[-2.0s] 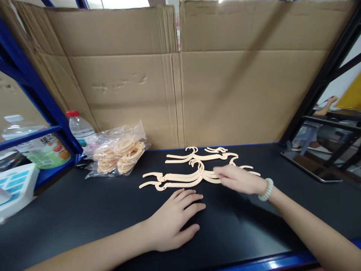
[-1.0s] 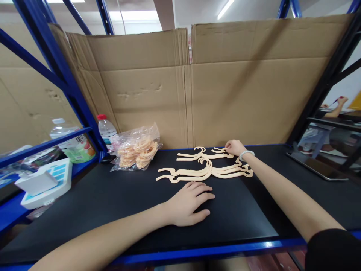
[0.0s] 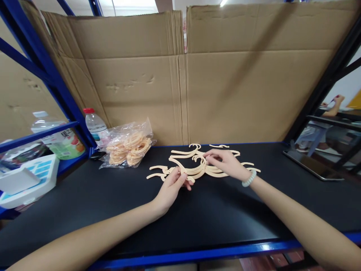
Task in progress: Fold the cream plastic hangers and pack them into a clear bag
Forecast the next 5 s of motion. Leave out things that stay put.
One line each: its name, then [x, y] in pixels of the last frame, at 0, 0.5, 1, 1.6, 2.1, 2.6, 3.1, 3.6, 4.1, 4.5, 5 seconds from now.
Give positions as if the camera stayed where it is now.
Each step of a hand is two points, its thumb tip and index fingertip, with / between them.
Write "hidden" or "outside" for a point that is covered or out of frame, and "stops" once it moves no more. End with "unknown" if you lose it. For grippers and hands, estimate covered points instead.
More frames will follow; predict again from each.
cream plastic folding hanger: [195, 154] [196, 154] [199, 147] [206, 150] [207, 150] [203, 154] [203, 152] [208, 151] [209, 150] [207, 153] [199, 151]
cream hanger end piece: [181, 169] [175, 167] [161, 158] [160, 151] [162, 153] [160, 157] [163, 156] [161, 153] [163, 154] [164, 156] [156, 157]
left hand: [189, 173]/[187, 179] [188, 171]/[183, 174] [178, 161]/[175, 162] [173, 157]/[170, 159] [172, 158]/[170, 158] [171, 164]/[167, 163] [175, 166]/[172, 162] [173, 158]/[171, 159] [174, 158]/[170, 160] [173, 161]/[172, 162] [169, 163]/[166, 162]
right hand: [207, 159]/[202, 159] [214, 156]/[213, 156] [218, 152]/[218, 151] [221, 156]/[223, 156] [223, 154]/[225, 155] [221, 156]/[222, 156] [220, 157]/[221, 159] [223, 154]/[225, 156] [224, 154]/[225, 155] [224, 155]/[225, 156] [217, 158]/[219, 161]

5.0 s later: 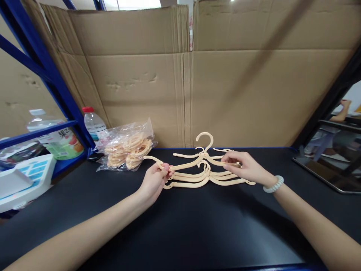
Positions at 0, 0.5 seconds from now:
cream plastic folding hanger: [204, 156] [213, 139]
cream hanger end piece: [157, 161] [160, 147]
left hand: [170, 167]/[168, 168] [180, 171]/[179, 176]
right hand: [224, 165]/[226, 168] [228, 157]/[229, 158]

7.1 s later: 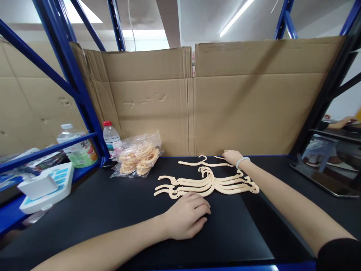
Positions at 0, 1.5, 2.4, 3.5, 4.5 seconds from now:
cream plastic folding hanger: [202, 163] [202, 161] [219, 165] [216, 171] [216, 186]
cream hanger end piece: [222, 157] [176, 169] [168, 168] [166, 171] [164, 209]
left hand: [205, 221]/[212, 218] [188, 177]/[180, 180] [182, 173]/[179, 175] [182, 175]/[176, 178] [213, 252]/[223, 220]
right hand: [222, 160]/[222, 157] [213, 165]/[214, 166] [231, 171]/[226, 168] [228, 177]/[223, 174] [230, 195]/[229, 197]

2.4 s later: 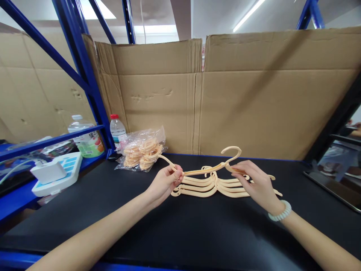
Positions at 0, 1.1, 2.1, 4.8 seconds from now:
cream plastic folding hanger: [224, 165] [220, 171] [219, 187] [212, 179]
cream hanger end piece: [170, 164] [168, 167] [165, 205] [166, 181]
dark smartphone: [337, 191] [337, 191] [337, 191] [326, 177]
left hand: [184, 171]/[181, 172] [184, 173]/[178, 176] [212, 256]/[225, 224] unknown
right hand: [236, 172]/[232, 170] [233, 179]/[227, 176] [233, 198]/[233, 200] [315, 177]/[341, 176]

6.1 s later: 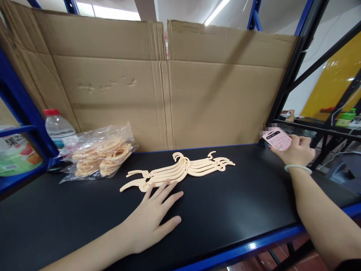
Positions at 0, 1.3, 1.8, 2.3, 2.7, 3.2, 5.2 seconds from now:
cream hanger end piece: [134, 184] [134, 184] [135, 184] [140, 172] [140, 170] [136, 173] [136, 173]
dark smartphone: [276, 138] hidden [275, 163] stops
left hand: [180, 217]/[184, 195] [180, 221]/[183, 195] [177, 205]/[169, 181] [172, 192]/[169, 172] [171, 191]/[169, 171] [171, 191]/[167, 171] [172, 206]/[180, 194]

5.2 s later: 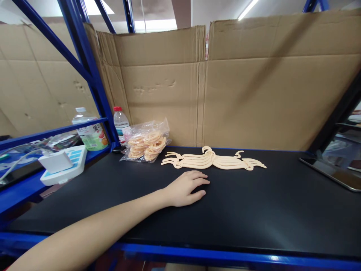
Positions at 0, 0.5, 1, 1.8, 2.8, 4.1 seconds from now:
cream plastic folding hanger: [213, 163] [213, 163] [213, 163] [214, 159] [215, 156] [216, 156]
cream hanger end piece: [171, 161] [171, 161] [171, 161] [172, 159] [181, 151] [186, 167]
left hand: [204, 193]/[211, 185] [204, 193]/[210, 185] [203, 189]/[209, 181] [199, 179]/[205, 172] [194, 166]/[188, 151] [197, 165]/[198, 164]

